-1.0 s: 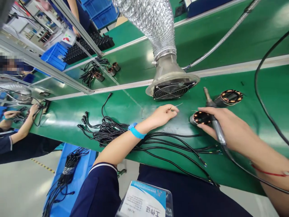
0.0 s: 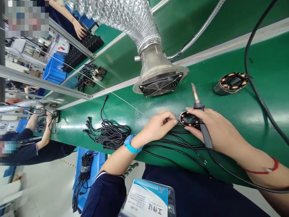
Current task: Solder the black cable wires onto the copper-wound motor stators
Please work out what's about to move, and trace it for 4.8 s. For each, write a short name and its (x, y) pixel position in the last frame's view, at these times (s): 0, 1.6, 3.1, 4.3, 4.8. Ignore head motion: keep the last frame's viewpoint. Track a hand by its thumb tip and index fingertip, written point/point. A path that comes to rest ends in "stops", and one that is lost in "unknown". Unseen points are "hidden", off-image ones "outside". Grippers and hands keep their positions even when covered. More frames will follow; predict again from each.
soldering iron: (203, 125) hidden (238, 117) (224, 130) (224, 131)
thin silver solder wire: (129, 104) (105, 105) (134, 92) (125, 108) (131, 111)
copper-wound motor stator: (190, 119) (196, 115) stops
black power cable: (111, 125) (118, 131) (121, 110) (120, 112) (119, 112)
left hand: (177, 122)/(173, 125) (115, 126)/(123, 123) (166, 119)/(169, 114) (178, 122)/(175, 121) (194, 129)/(189, 131)

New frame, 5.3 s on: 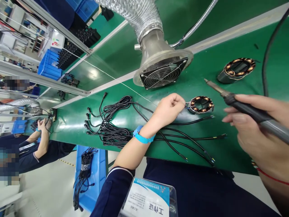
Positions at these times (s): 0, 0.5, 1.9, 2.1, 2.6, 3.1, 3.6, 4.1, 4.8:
soldering iron: (253, 112) (244, 125) (239, 105) (230, 108) (216, 107) (218, 108) (243, 130) (243, 135) (232, 121)
thin silver solder wire: (133, 90) (138, 93) (140, 94) (138, 93) (136, 92) (137, 91) (138, 96) (140, 99) (141, 99)
left hand: (183, 104)/(183, 105) (184, 102)/(184, 105) (185, 100)/(185, 102) (185, 100)/(184, 103) (184, 102)/(185, 104) (187, 108)/(188, 110) (185, 110)/(185, 114) stops
right hand: (228, 112)/(233, 96) (224, 124)/(226, 116) (218, 111)/(224, 87) (202, 103)/(206, 81) (193, 106)/(200, 86) (194, 106)/(200, 86) (225, 129)/(225, 124) (223, 132)/(225, 130) (214, 121)/(218, 102)

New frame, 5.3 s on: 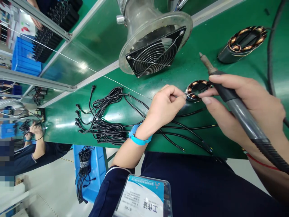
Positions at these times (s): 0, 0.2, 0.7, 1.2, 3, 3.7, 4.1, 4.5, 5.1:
soldering iron: (236, 105) (217, 106) (223, 101) (219, 105) hidden (256, 84) (224, 88) (213, 98) (220, 97)
thin silver solder wire: (129, 89) (129, 89) (136, 78) (132, 84) (135, 88) (133, 88) (131, 87) (120, 95) (122, 88)
left hand: (182, 98)/(182, 100) (183, 97)/(183, 100) (189, 98)/(191, 99) (182, 96)/(186, 97) (183, 98)/(184, 103) (182, 98)/(185, 102) (182, 99)/(183, 99) (179, 91)/(178, 98) (191, 91)/(185, 95)
right hand: (203, 97)/(207, 76) (193, 102)/(194, 83) (195, 94)/(200, 74) (196, 101)/(194, 83) unknown

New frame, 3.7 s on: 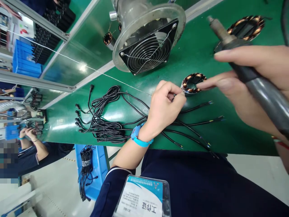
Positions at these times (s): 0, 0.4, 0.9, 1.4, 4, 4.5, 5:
soldering iron: hidden (220, 79) (211, 90) (226, 87) hidden hidden hidden
thin silver solder wire: (129, 86) (127, 84) (116, 93) (117, 85) (64, 78) (99, 91) (98, 88)
copper-wound motor stator: (194, 84) (191, 83) (192, 91) (196, 90) (119, 76) stops
black power cable: (110, 94) (109, 95) (109, 95) (109, 95) (105, 101) (107, 99) (107, 99)
left hand: (178, 94)/(181, 98) (178, 95)/(179, 95) (174, 87)/(173, 94) (186, 86)/(181, 91) (105, 94)/(106, 98) (149, 105)/(151, 110) (147, 96)/(148, 101)
right hand: (213, 82)/(206, 58) (193, 90)/(193, 65) (188, 93)/(183, 72) (189, 95)/(187, 70) unknown

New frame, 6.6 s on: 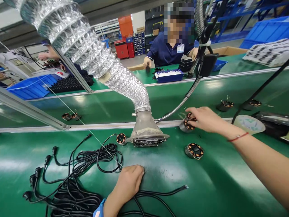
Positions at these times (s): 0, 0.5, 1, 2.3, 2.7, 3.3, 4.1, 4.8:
soldering iron: (280, 122) (280, 122) hidden hidden outside outside (186, 201) (185, 201)
thin silver solder wire: (103, 146) (105, 148) (107, 149) (96, 151) (104, 156) (115, 140) (115, 144) (113, 155)
copper-wound motor stator: (194, 151) (194, 151) (194, 151) (194, 151) (194, 151) (168, 184) (171, 182) (171, 182)
copper-wound motor stator: (186, 125) (194, 147) stops
copper-wound motor stator: (191, 119) (189, 135) stops
copper-wound motor stator: (225, 105) (218, 107) (224, 109) (205, 143) stops
left hand: (141, 170)/(141, 175) (141, 169)/(143, 173) (142, 168)/(143, 173) (136, 180)/(136, 183) (150, 185)/(148, 187) (160, 178)/(160, 177) (159, 177)/(158, 181) (166, 185)/(162, 181)
right hand: (186, 122)/(184, 114) (214, 103)/(220, 102) (220, 102)/(227, 101) unknown

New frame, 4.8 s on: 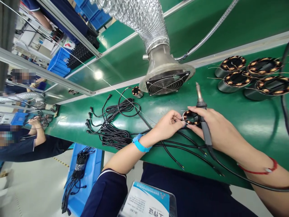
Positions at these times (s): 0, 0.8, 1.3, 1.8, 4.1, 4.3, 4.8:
soldering iron: (205, 124) (203, 126) (223, 126) (252, 136) (222, 141) (222, 141) hidden
thin silver solder wire: (131, 104) (132, 105) (131, 105) (135, 106) (135, 108) stops
black power cable: hidden hidden (159, 130) (170, 136) (165, 116) stops
left hand: (185, 122)/(180, 120) (186, 136)/(184, 135) (161, 141)/(161, 140) (179, 140)/(176, 139) (177, 114)/(174, 117) stops
right hand: (188, 123)/(187, 110) (188, 126)/(184, 110) (199, 126)/(204, 100) (213, 133)/(220, 113) (206, 137)/(209, 136) (208, 136)/(212, 134) unknown

